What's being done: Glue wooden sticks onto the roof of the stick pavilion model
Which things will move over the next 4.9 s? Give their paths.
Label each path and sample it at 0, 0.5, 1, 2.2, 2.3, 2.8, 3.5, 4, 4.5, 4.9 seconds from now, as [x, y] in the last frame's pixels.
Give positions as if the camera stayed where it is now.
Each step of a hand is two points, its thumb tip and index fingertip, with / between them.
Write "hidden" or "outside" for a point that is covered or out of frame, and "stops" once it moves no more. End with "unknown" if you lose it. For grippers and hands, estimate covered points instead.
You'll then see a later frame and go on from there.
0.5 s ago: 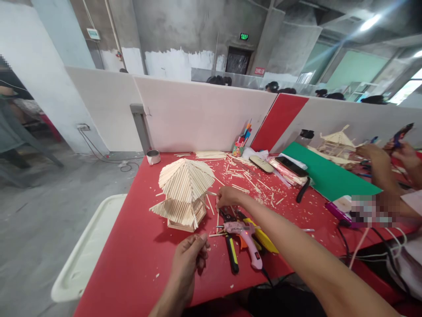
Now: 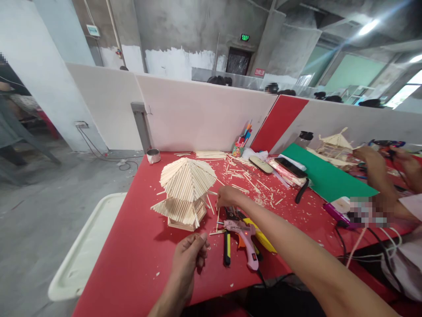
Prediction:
pink hot glue gun: [243, 232] [243, 232] [243, 232] [239, 229] [240, 228] [283, 218] [279, 224] stops
black and yellow snips: [231, 218] [231, 218] [231, 218] [231, 218] [231, 218] [231, 218] [234, 225] [267, 249] [226, 265] [228, 266]
short wooden stick: hidden hidden [225, 243] [219, 240] [222, 240] [222, 241] [215, 238] [210, 238] [214, 241] [220, 244]
left hand: [206, 232]/[205, 249] [205, 231]/[206, 239] [229, 248]/[230, 262] [224, 244]/[224, 254] [226, 245]/[225, 254] [227, 246]/[225, 251] [219, 242]/[218, 248] [212, 244]/[215, 250] [220, 247]/[220, 259] [227, 252]/[227, 264]
right hand: [216, 202]/[218, 197] [209, 204]/[213, 202] [225, 242]/[222, 252] [252, 243]/[251, 225] [252, 246]/[250, 225] [288, 235]/[290, 223] [229, 252]/[242, 224] [278, 266]/[238, 247] outside/[229, 253] outside/[227, 257]

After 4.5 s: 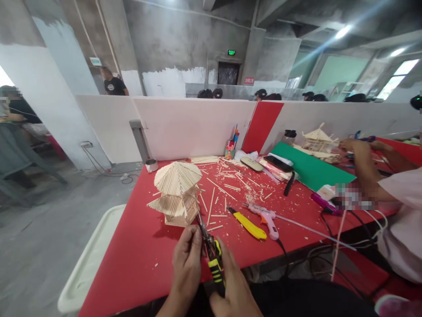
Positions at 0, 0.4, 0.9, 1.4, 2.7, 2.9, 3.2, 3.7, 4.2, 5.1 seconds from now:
black and yellow snips: [209, 246] [211, 248] [209, 249] [208, 249] [205, 228] [199, 227] [206, 227] [217, 231] [215, 239] [216, 242]
short wooden stick: [198, 227] [203, 228] [202, 230] [201, 231] [184, 219] [183, 219] [184, 221] [201, 227] [206, 225] [207, 227]
left hand: [202, 230]/[205, 242] [207, 233]/[210, 245] [206, 235]/[207, 244] [204, 235]/[208, 245] [184, 221]/[185, 231] [182, 221]/[184, 229] [184, 225]/[189, 231] [203, 229]/[204, 238] [209, 227]/[209, 236] [210, 229]/[209, 241]
right hand: [220, 297]/[218, 243] [220, 302]/[217, 247] [218, 308]/[216, 248] [217, 307]/[216, 251] [205, 234]/[202, 218] [197, 229]/[191, 214] [203, 233]/[206, 218] [233, 265]/[233, 233] [232, 288]/[227, 241] [217, 265]/[217, 250]

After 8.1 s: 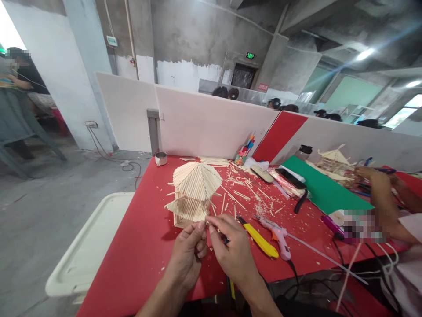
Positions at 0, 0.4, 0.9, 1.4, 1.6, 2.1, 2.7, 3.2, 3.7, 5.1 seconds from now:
pink hot glue gun: [277, 232] [277, 232] [279, 231] [272, 222] [268, 215] [236, 208] [235, 208] [235, 207] [239, 206] [242, 207]
short wooden stick: [205, 219] [203, 224] [202, 227] [202, 227] [200, 226] [202, 225] [203, 224] [203, 224] [204, 222] [207, 221]
left hand: [206, 223]/[204, 231] [207, 230]/[199, 239] [203, 233]/[199, 242] [204, 233]/[199, 241] [203, 231]/[199, 241] [202, 232]/[201, 242] [203, 230]/[202, 240] [204, 229]/[202, 239] [205, 226]/[203, 236] [208, 223]/[206, 232]
right hand: [213, 227]/[204, 219] [255, 233]/[251, 222] [279, 235]/[278, 241] unknown

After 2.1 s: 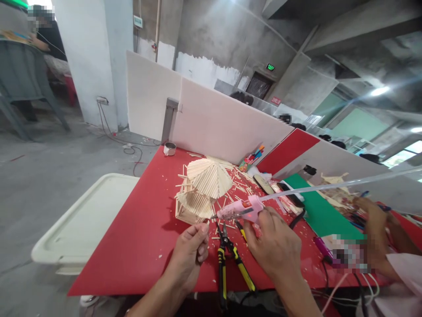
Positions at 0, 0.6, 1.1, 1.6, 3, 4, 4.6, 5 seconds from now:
pink hot glue gun: [245, 210] [244, 210] [244, 209] [248, 208] [252, 211] [232, 207] [228, 206] [226, 206]
left hand: [210, 226]/[205, 236] [211, 224]/[206, 234] [212, 224]/[207, 234] [214, 221]/[208, 231] [216, 219]/[212, 228] [220, 222]/[214, 224] [216, 220]/[212, 224] [215, 222]/[212, 224]
right hand: [249, 218]/[255, 214] [249, 217]/[253, 216] [250, 217]/[253, 215] [253, 216]/[257, 217] [255, 219]/[258, 217] [228, 220]/[227, 216] [220, 216]/[222, 219] [220, 216]/[222, 218]

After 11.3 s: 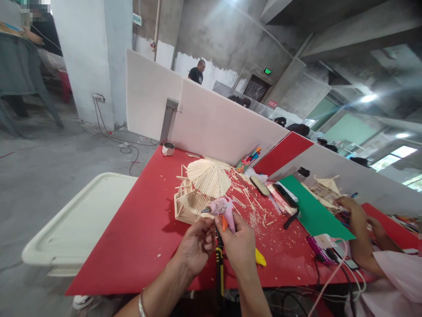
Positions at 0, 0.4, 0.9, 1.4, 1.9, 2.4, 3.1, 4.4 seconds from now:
pink hot glue gun: [222, 208] [222, 207] [222, 207] [222, 207] [228, 208] [251, 208] [252, 211] [261, 236]
left hand: [212, 221]/[209, 223] [213, 220]/[209, 222] [214, 220]/[209, 224] [213, 220]/[209, 223] [212, 223]/[208, 225] [211, 227]/[209, 233] [209, 226]/[206, 228] [223, 245]/[222, 249]
right hand: [218, 216]/[219, 222] [217, 216]/[219, 222] [218, 216]/[219, 222] [217, 216]/[219, 222] [223, 216]/[224, 221] [241, 225]/[250, 214] [249, 227]/[244, 219] [265, 249]/[264, 241]

